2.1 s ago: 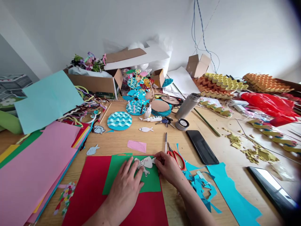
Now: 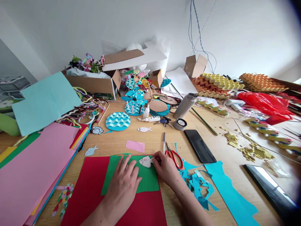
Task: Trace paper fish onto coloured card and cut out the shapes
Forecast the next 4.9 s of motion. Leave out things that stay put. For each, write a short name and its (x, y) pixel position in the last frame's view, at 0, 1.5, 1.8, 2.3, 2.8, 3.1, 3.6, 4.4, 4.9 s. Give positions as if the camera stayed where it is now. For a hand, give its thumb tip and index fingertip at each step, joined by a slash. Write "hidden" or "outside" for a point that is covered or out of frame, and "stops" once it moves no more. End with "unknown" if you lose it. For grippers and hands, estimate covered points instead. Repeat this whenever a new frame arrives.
left hand: (139, 176)/(140, 170) (143, 181)/(147, 166) stops
right hand: (154, 159)/(153, 159) (155, 166)/(152, 164) (156, 164)/(153, 163) (156, 166)/(152, 169) (156, 166)/(152, 168) (156, 166)/(152, 169) (156, 166)/(152, 167) (159, 165)/(151, 165) (159, 157)/(153, 156)

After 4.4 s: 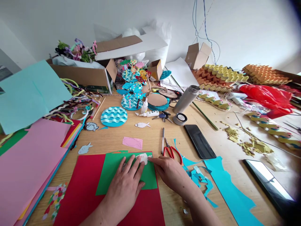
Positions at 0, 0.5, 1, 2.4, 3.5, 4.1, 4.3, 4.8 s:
pen with black ends: (163, 140) (163, 140) (162, 131) (146, 144) (145, 144) (146, 143) (147, 144) (149, 144)
left hand: (139, 179)/(146, 163) (140, 179)/(146, 164) (143, 179)/(146, 164) (148, 181)/(144, 163) (148, 182)/(145, 162) (148, 179)/(145, 162) (149, 178)/(145, 162) (151, 176)/(147, 161)
right hand: (157, 163)/(148, 162) (157, 155)/(151, 153) (163, 139)/(160, 133) (144, 143)/(143, 148) (142, 144)/(142, 148) (144, 143)/(144, 146) (143, 144)/(144, 147) (144, 146)/(144, 149)

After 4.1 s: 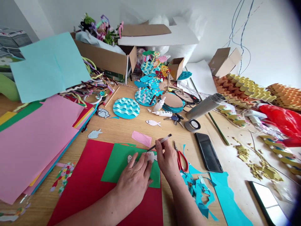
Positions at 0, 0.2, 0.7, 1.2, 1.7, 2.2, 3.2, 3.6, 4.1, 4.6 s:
pen with black ends: (159, 143) (160, 144) (162, 144) (163, 144) (165, 143) (166, 147) (171, 147) (171, 148) stops
left hand: (154, 178)/(152, 160) (155, 177)/(152, 160) (156, 176)/(154, 160) (156, 174)/(154, 161) (154, 172)/(153, 159) stops
right hand: (157, 142)/(156, 145) (156, 143)/(156, 145) (156, 145)/(155, 148) (157, 145)/(156, 149) (160, 145)/(159, 148) (160, 147)/(159, 149) (163, 147)/(162, 150) (162, 149)/(161, 151) (163, 149)/(162, 152) (164, 151)/(163, 153)

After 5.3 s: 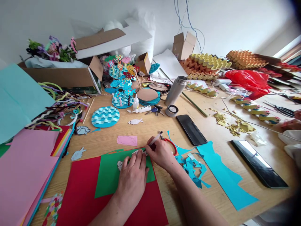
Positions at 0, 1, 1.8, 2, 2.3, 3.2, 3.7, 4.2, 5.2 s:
pen with black ends: (154, 141) (156, 140) (156, 140) (158, 141) (160, 141) (160, 141) (160, 142) (164, 146) (164, 147)
right hand: (149, 147)/(148, 149) (151, 145)/(152, 148) (151, 146)/(150, 148) (151, 146)/(151, 148) (151, 146)/(152, 148) (153, 145)/(153, 148) (152, 146)/(153, 149) stops

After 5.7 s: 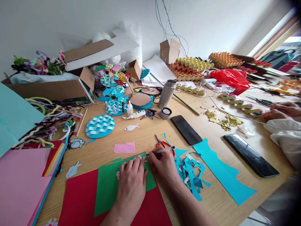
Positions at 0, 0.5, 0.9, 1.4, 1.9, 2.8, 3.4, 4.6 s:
pen with black ends: (161, 151) (161, 151) (161, 151) (162, 154) (162, 160) (162, 162) (161, 157) (162, 158)
right hand: (150, 152)/(152, 156) (150, 151)/(152, 156) (150, 152)/(152, 156) (149, 153)/(152, 157) (150, 158)/(154, 161) (148, 160)/(153, 164) (149, 157)/(150, 161) (150, 159)/(152, 163)

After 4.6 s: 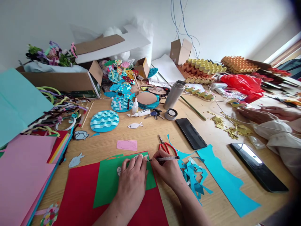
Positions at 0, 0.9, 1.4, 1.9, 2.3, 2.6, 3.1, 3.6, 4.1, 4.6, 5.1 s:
pen with black ends: (165, 159) (166, 165) (162, 166) (160, 164) (166, 159) (162, 164) (161, 165) (160, 167) (160, 168) (160, 171) (159, 173)
left hand: (144, 169)/(147, 159) (143, 168)/(147, 159) (135, 168)/(146, 158) (137, 166)/(144, 163) stops
right hand: (152, 158)/(154, 163) (153, 156)/(150, 159) (152, 158)/(150, 160) (151, 159)/(149, 163) (153, 156)/(149, 155) (150, 161)/(151, 163) (150, 162)/(151, 166) (149, 162)/(150, 166) (149, 164)/(150, 168) (149, 165)/(150, 170) (149, 168)/(149, 172)

